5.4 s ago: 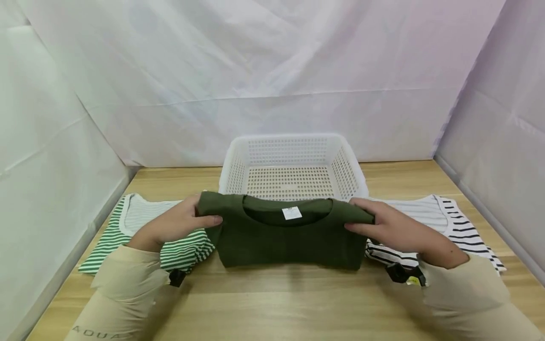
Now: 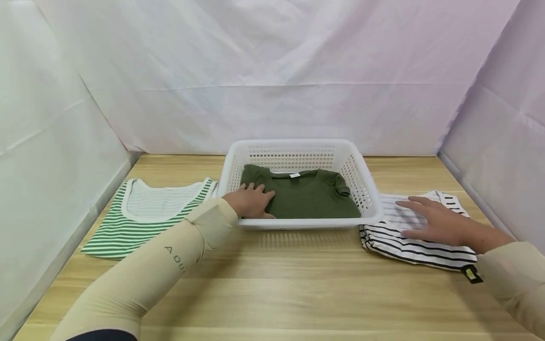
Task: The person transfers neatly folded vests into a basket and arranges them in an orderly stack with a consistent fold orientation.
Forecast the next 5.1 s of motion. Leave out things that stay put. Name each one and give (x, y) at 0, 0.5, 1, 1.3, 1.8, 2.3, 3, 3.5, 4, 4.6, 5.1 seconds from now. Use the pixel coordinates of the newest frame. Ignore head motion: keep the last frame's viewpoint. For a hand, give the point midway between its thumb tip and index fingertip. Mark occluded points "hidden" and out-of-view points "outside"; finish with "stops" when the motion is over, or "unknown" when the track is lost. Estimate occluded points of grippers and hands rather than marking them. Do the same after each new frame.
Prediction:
black-and-white striped vest: (421, 232) (422, 238) (428, 272) (418, 290) (378, 296) (334, 292) (297, 297) (294, 299) (297, 298) stops
right hand: (401, 219) (405, 236) (410, 273) (400, 294) (356, 302) (313, 298) (274, 306) (284, 299) (353, 281) (345, 282) (333, 282)

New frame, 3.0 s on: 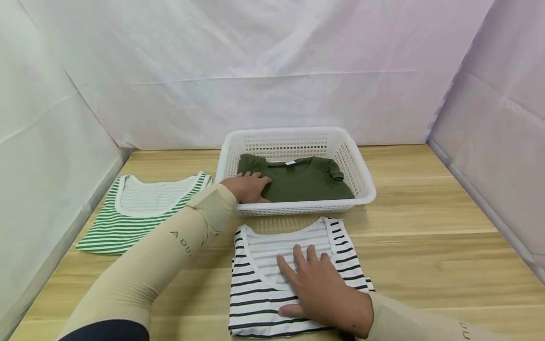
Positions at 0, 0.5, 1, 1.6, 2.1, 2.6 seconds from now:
black-and-white striped vest: (297, 278) (294, 280) (298, 279) (297, 281) (298, 282) (302, 291)
left hand: (270, 190) (272, 186) (238, 233) (236, 276) (244, 278) (253, 285)
right hand: (276, 287) (285, 279) (349, 260) (342, 262) (331, 262) unknown

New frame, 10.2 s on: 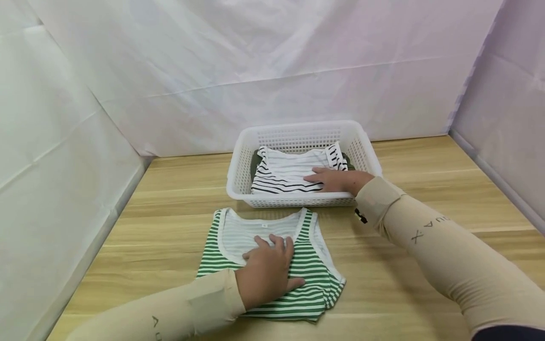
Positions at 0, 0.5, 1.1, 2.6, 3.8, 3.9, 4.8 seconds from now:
green-and-white striped vest: (269, 267) (292, 267) (309, 268) (308, 268) (306, 262) (306, 262) (308, 239)
left hand: (297, 264) (320, 265) (335, 262) (251, 260) (272, 249) (275, 248) (262, 233)
right hand: (308, 185) (308, 185) (309, 184) (359, 250) (337, 244) (337, 245) (353, 238)

